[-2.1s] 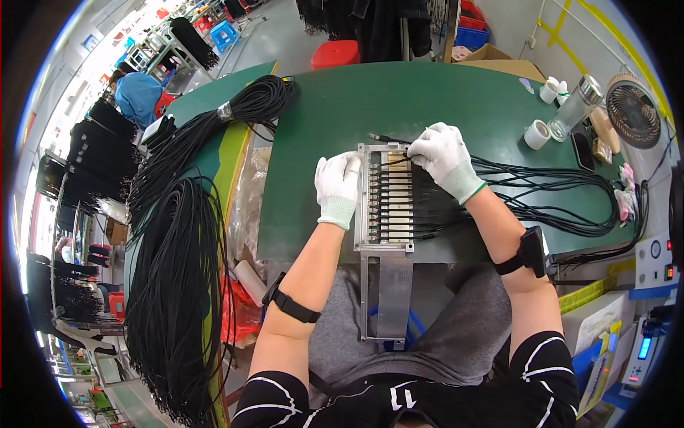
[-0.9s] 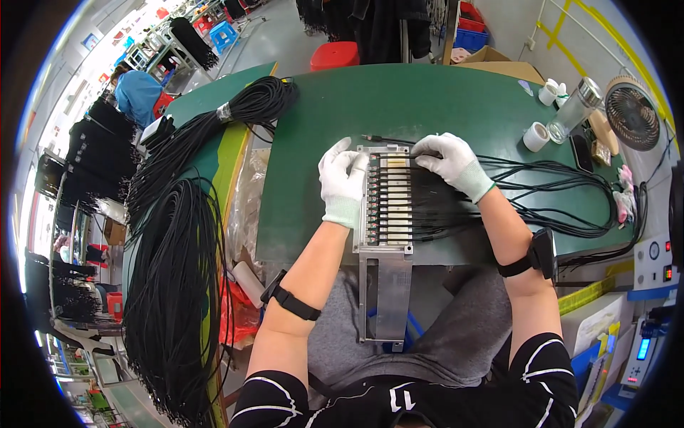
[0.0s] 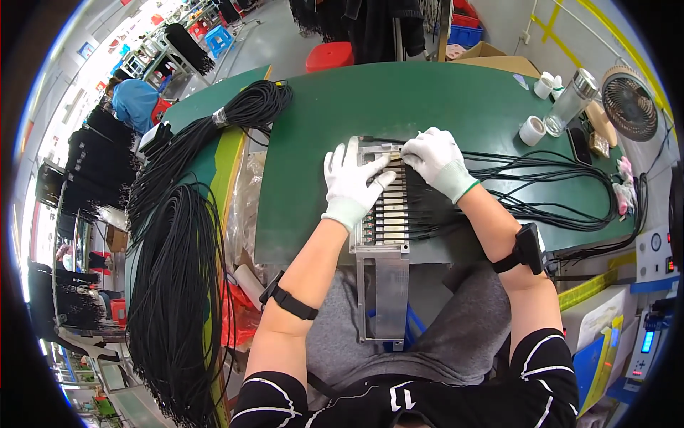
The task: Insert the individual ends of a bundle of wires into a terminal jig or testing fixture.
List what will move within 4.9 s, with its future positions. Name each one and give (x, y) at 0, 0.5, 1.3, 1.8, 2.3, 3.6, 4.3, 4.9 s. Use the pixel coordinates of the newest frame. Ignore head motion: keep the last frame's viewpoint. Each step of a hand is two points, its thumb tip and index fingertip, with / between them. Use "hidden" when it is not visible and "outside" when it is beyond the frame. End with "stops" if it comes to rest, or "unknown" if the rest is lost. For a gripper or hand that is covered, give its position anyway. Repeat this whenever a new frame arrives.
metal cable jig with hinged lid: (382, 205) (382, 205) (382, 205) (382, 205) (382, 202) (380, 195) (380, 194) (373, 185)
black cable with connector: (376, 139) (420, 144) (395, 146) (396, 152) hidden hidden hidden hidden
left hand: (387, 171)/(383, 154) (357, 153)/(350, 149) (350, 153)/(347, 151) (351, 154)/(352, 154) (352, 155)/(354, 151) (354, 173)/(354, 161) unknown
right hand: (406, 154)/(409, 149) (421, 145)/(424, 140) (405, 150)/(408, 147) (412, 149)/(410, 147) (413, 164)/(397, 148) (401, 199)/(401, 181) (399, 204)/(399, 186) (644, 164)/(619, 103)

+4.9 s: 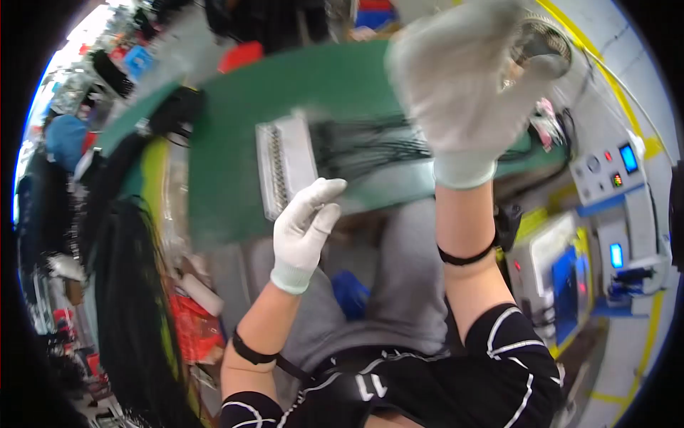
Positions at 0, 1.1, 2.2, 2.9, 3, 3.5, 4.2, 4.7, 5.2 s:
left hand: (335, 210)/(331, 183) (403, 288)/(408, 296) (266, 171)/(258, 154) (266, 174)/(261, 158) (265, 175)/(261, 159) (266, 176)/(260, 160) (269, 175)/(262, 160) (267, 175)/(261, 160) (268, 181)/(263, 166)
right hand: (517, 63)/(445, 10) (456, 167)/(337, 190) (342, 218)/(341, 227) unknown

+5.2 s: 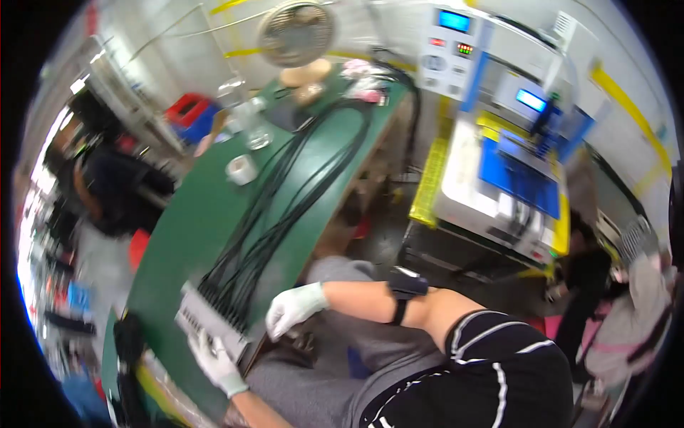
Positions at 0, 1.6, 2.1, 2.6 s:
right hand: (275, 341)/(279, 342) (299, 324)/(297, 332) stops

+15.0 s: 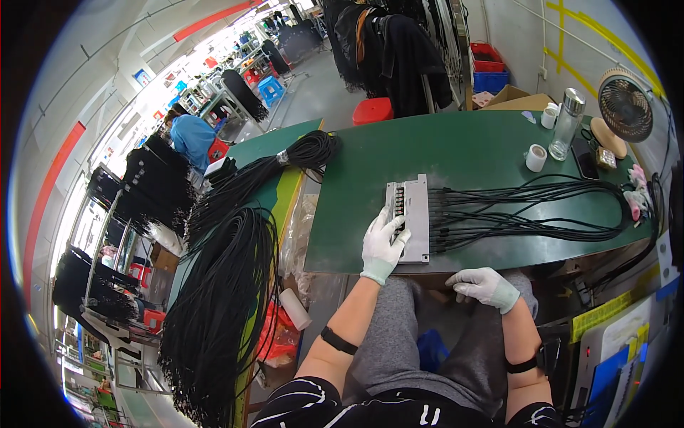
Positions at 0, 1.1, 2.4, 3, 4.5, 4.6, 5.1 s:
metal cable jig with hinged lid: hidden hidden hidden (614, 399) (559, 285) (512, 276) (423, 253)
left hand: (407, 232)/(402, 217) (407, 232)/(401, 217) (386, 229)/(386, 220) (389, 220)/(386, 208) (485, 305)/(499, 279) (470, 302)/(484, 280) (395, 271)/(404, 256)
right hand: (457, 288)/(449, 285) (457, 288)/(449, 286) (468, 280)/(458, 276) unknown

